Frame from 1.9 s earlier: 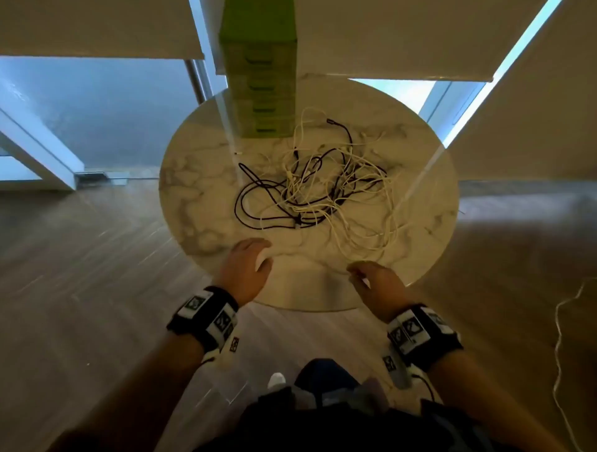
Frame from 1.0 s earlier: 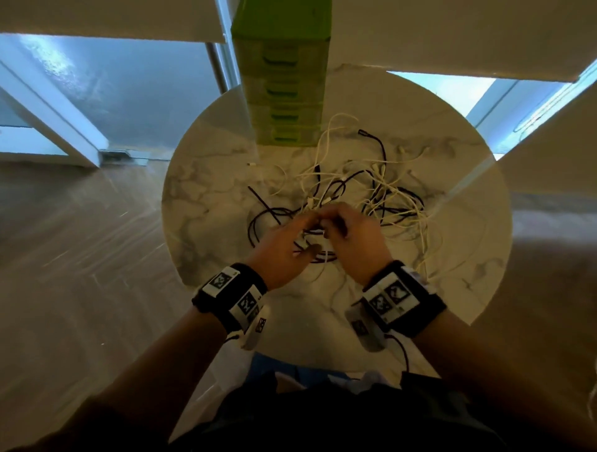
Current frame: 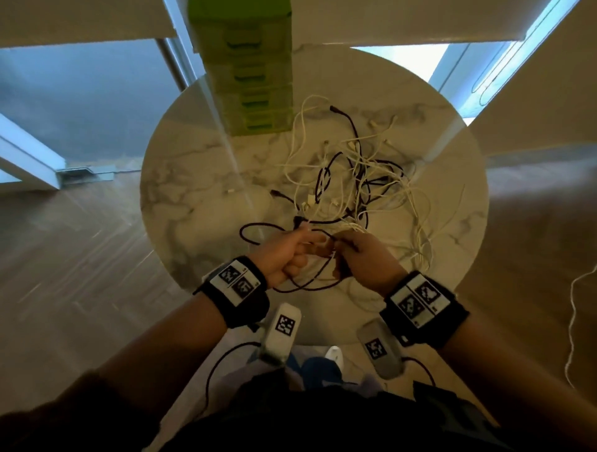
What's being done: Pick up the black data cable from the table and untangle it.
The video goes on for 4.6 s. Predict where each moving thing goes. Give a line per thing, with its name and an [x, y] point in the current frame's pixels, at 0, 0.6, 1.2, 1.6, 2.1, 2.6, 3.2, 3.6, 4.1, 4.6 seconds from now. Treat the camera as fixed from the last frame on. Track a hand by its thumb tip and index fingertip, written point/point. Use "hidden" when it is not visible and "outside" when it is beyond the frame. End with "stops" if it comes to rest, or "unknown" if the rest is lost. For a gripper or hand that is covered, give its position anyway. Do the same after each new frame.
thin black USB cable: [322, 268] [362, 280] [348, 310] [353, 314] [372, 337] [380, 337] [380, 353] [348, 373] [390, 386] [359, 364]
long thick black cable: [354, 182] [343, 176] [319, 178] [322, 186] [328, 180] [320, 160] [314, 145] [317, 174] [291, 126] [295, 151]
tangle of white cables: [354, 186] [354, 186] [352, 175] [370, 188] [370, 188] [357, 184] [339, 174] [338, 183] [327, 177] [319, 184]
left hand: [304, 221]/[324, 239] [313, 191]/[322, 192] [341, 220]/[342, 248] [356, 250]/[359, 260] [326, 208]/[344, 217] [322, 187]/[337, 191] [314, 166]/[329, 168] [327, 204]/[333, 198] [270, 105]/[278, 108] [326, 164]/[335, 176]
right hand: [339, 240]/[326, 245] [391, 275]/[385, 270] [351, 215]/[349, 227] [343, 239]/[338, 233] [352, 242]/[347, 245] [387, 276]/[380, 272] [378, 274]/[376, 265] [347, 245]/[346, 247] [395, 312]/[386, 318] [395, 257]/[383, 246]

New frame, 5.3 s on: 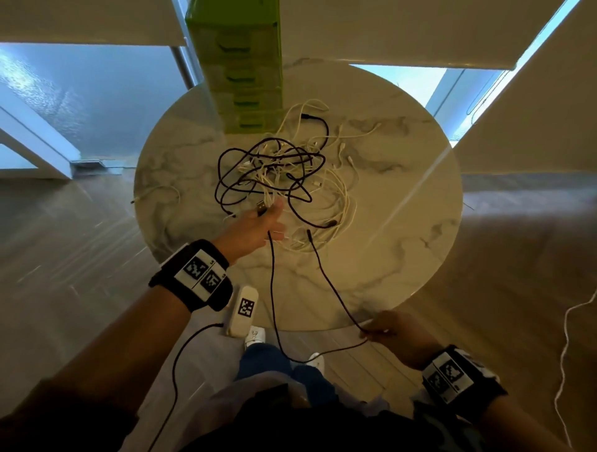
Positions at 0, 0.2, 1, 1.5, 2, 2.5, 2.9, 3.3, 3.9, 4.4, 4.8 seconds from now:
thin black USB cable: [303, 361] [303, 354] [256, 391] [286, 372] [238, 417] [237, 416] [265, 361] [260, 330] [269, 332] [274, 330] [280, 314]
long thick black cable: [271, 168] [271, 168] [271, 168] [271, 168] [271, 168] [271, 168] [273, 166] [270, 162] [270, 219] [280, 250] [286, 260]
left hand: [283, 198]/[289, 215] [295, 200]/[301, 229] [269, 281]/[300, 293] [288, 311]/[310, 322] [278, 333]/[292, 344] [266, 310]/[288, 316] [272, 269]/[291, 276] [264, 249]/[284, 252] [307, 247]/[320, 254] [244, 230]/[261, 227] [270, 254]/[282, 253]
right hand: [367, 334]/[358, 332] [356, 346]/[347, 345] [257, 369]/[255, 377] [290, 353]/[295, 344] [267, 347]/[257, 364] [295, 322]/[289, 314] [302, 214]/[299, 214] [321, 204]/[315, 199] [322, 244]/[316, 234] [307, 329]/[297, 315] [328, 341]/[315, 333]

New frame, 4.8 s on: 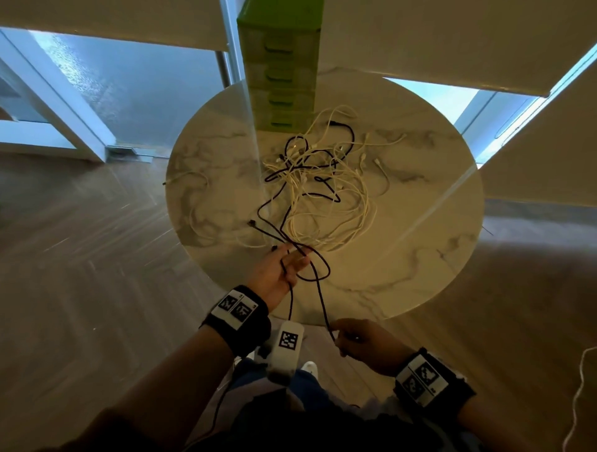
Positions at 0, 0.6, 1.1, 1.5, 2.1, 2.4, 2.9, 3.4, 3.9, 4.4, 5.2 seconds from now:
thin black USB cable: [291, 303] [289, 335] [296, 275] [303, 318] [310, 316] [312, 311] [312, 299] [305, 301] [290, 289] [303, 315] [297, 301]
long thick black cable: [303, 252] [305, 227] [317, 256] [330, 263] [337, 251] [353, 252] [331, 234] [362, 209] [364, 242] [325, 240] [357, 248]
tangle of white cables: [325, 189] [325, 189] [325, 189] [325, 189] [325, 189] [325, 189] [325, 189] [322, 180] [317, 166] [324, 171] [337, 158]
left hand: [288, 244]/[300, 245] [308, 253]/[315, 263] [298, 219]/[313, 221] [331, 251]/[340, 251] [319, 189]/[332, 186] [319, 182]/[330, 178] [338, 226]/[346, 228] [324, 199]/[332, 191] [311, 171]/[316, 171] [337, 195]/[344, 202] [335, 177]/[354, 176]
right hand: [335, 335]/[324, 326] [309, 232]/[306, 251] [333, 296]/[321, 298] [346, 238]/[332, 250] [350, 274]/[340, 275] [370, 299]/[363, 304] [335, 208]/[332, 221] [362, 217]/[354, 218] [379, 281]/[376, 283] [349, 201]/[343, 201] [350, 216]/[347, 218]

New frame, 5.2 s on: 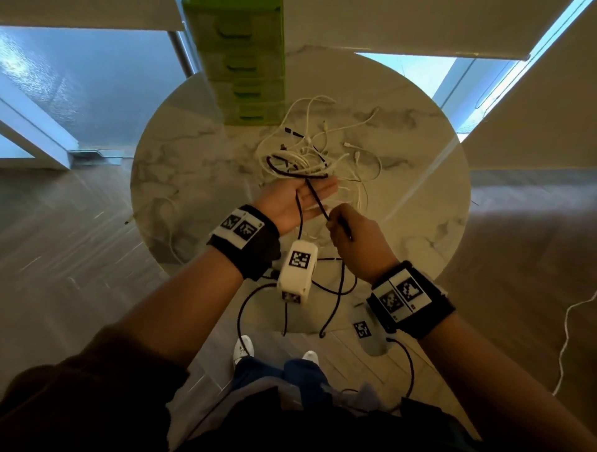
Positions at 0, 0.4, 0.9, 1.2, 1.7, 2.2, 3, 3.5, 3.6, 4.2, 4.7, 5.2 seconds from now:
thin black USB cable: [285, 317] [287, 303] [304, 317] [309, 303] [306, 314] [307, 306] [316, 310] [310, 307] [313, 313] [287, 339] [289, 366] [305, 363]
long thick black cable: [341, 266] [354, 275] [337, 276] [353, 273] [342, 280] [346, 286] [374, 295] [358, 311] [355, 324] [354, 331] [367, 307] [360, 269]
tangle of white cables: [312, 158] [310, 155] [316, 165] [324, 167] [322, 166] [319, 167] [314, 177] stops
left hand: [313, 179]/[333, 176] [296, 154]/[308, 152] [317, 177]/[329, 174] [320, 165]/[334, 163] [322, 182]/[332, 186] [315, 172]/[324, 177] [326, 178]/[334, 175] [322, 213]/[338, 208] [319, 212]/[337, 219] [341, 262]/[338, 227] [257, 208]/[242, 204] [360, 317]/[342, 271]
right hand: [332, 221]/[330, 223] [357, 281]/[356, 287] [327, 227]/[318, 230] [352, 269]/[340, 275] [326, 221]/[326, 217] [342, 278]/[334, 281] [375, 253]/[364, 256] [353, 273]/[343, 282] [348, 281]/[338, 290] [348, 277]/[339, 288] [362, 303]/[355, 313] [347, 238]/[337, 244]

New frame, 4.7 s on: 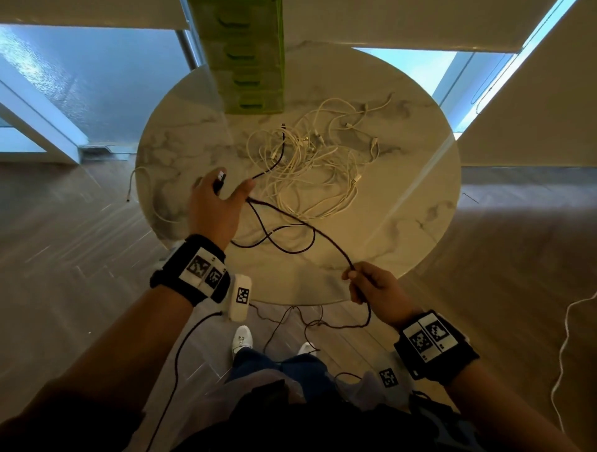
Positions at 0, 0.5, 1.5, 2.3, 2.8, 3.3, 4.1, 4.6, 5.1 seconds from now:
thin black USB cable: [278, 326] [293, 325] [279, 318] [287, 286] [263, 333] [277, 289] [276, 276] [258, 321] [287, 291]
long thick black cable: [354, 275] [344, 232] [350, 204] [298, 194] [373, 171] [299, 206] [314, 180] [314, 186] [310, 184]
left hand: [249, 176]/[237, 175] [346, 281]/[332, 243] [308, 242]/[321, 266] [281, 171]/[306, 194] [328, 263]/[337, 294] [265, 155]/[287, 174] [273, 182]/[293, 192] [259, 215]/[261, 226] [296, 207]/[300, 226]
right hand: [350, 272]/[342, 281] [332, 203]/[323, 208] [350, 218]/[341, 216] [312, 284]/[294, 281] [366, 174]/[358, 178] [305, 307]/[298, 314] [287, 305]/[278, 314] [338, 260]/[326, 250] [317, 276]/[296, 255]

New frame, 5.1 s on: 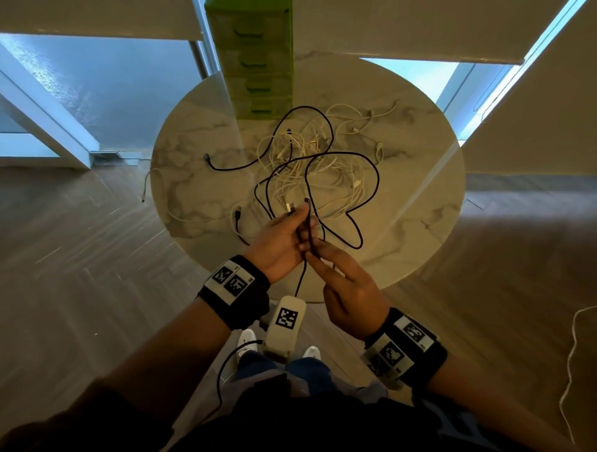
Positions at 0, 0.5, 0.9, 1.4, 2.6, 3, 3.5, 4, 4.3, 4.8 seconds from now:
thin black USB cable: [299, 284] [302, 306] [304, 310] [277, 321] [290, 304] [299, 300] [281, 297] [279, 326] [289, 317] [287, 317]
long thick black cable: [322, 182] [325, 181] [323, 184] [320, 184] [336, 184] [351, 196] [343, 233] [336, 247] [345, 262] [345, 298]
short black cable: [265, 211] [265, 211] [265, 211] [265, 211] [308, 215] [340, 226] [332, 263] [310, 276] [311, 288] [305, 290]
left hand: [308, 204]/[312, 222] [333, 242]/[323, 248] [304, 199]/[298, 219] [271, 242]/[258, 260] [306, 227]/[323, 240] [304, 234]/[317, 237] [308, 242]/[312, 253] [263, 266]/[272, 272] [274, 259]/[276, 250] [288, 231]/[294, 232]
right hand: [328, 270]/[309, 250] [328, 219]/[322, 208] [297, 272]/[285, 267] [338, 224]/[364, 207] [341, 223]/[339, 215] [360, 238]/[360, 218] [346, 291]/[353, 270] [351, 299]/[356, 315] [361, 332]/[352, 321] [333, 345]/[337, 378]

